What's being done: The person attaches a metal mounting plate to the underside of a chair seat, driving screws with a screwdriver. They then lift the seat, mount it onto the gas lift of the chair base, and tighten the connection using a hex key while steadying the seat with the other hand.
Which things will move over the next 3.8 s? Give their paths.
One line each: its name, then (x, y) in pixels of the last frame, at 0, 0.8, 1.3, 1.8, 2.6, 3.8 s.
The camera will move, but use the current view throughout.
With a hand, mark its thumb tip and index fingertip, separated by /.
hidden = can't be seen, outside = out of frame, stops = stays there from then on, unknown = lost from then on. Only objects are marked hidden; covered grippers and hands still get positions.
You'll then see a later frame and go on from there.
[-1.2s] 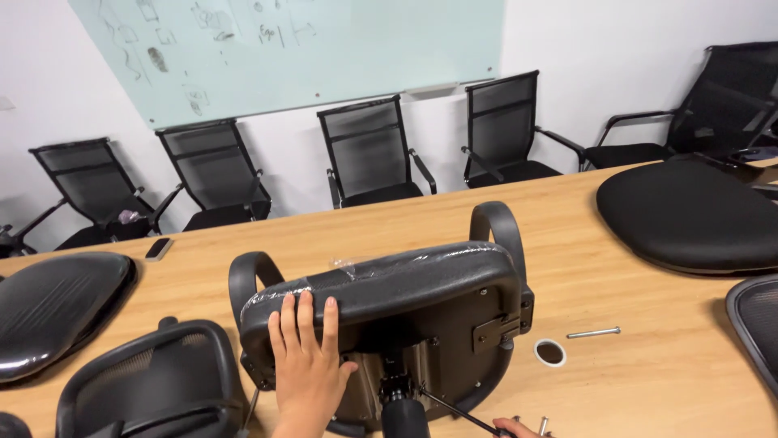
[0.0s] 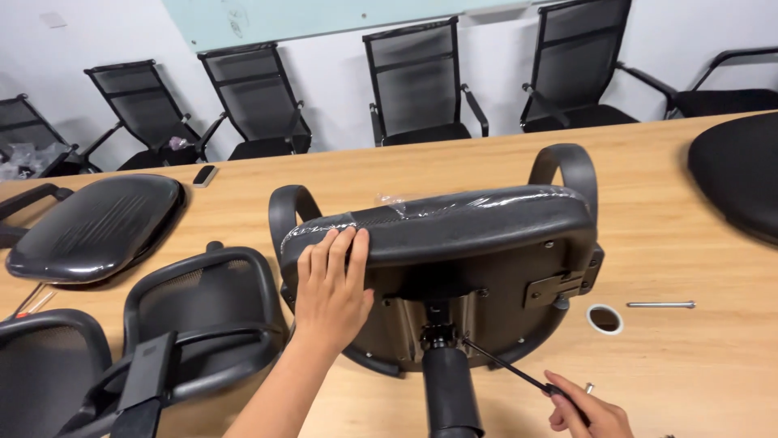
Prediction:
left hand: (368, 292)/(360, 231) (382, 304)/(366, 247) (382, 303)/(363, 246) (386, 285)/(369, 228) (384, 263)/(364, 196) (365, 273)/(354, 214)
right hand: (554, 397)/(550, 376) (562, 405)/(560, 387) (567, 406)/(562, 384) (565, 405)/(560, 387) (562, 404)/(558, 387) (637, 416)/(640, 397)

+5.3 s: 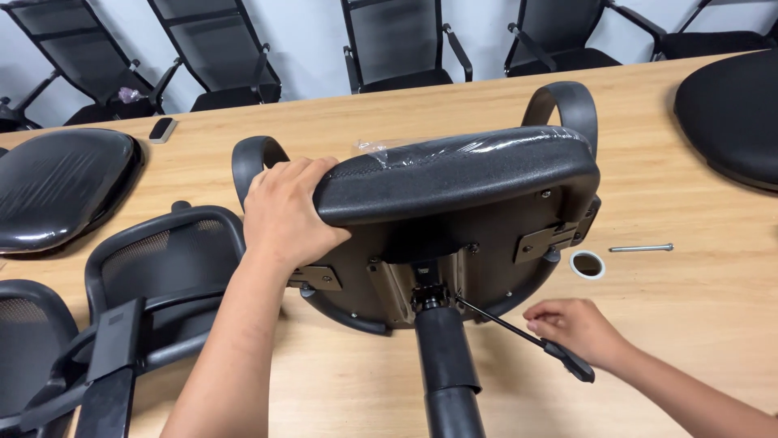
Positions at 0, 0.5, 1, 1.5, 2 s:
right hand: (530, 325)/(528, 319) (494, 362)/(493, 355) (477, 323)/(480, 312) (464, 318)/(466, 310) (470, 318)/(474, 308)

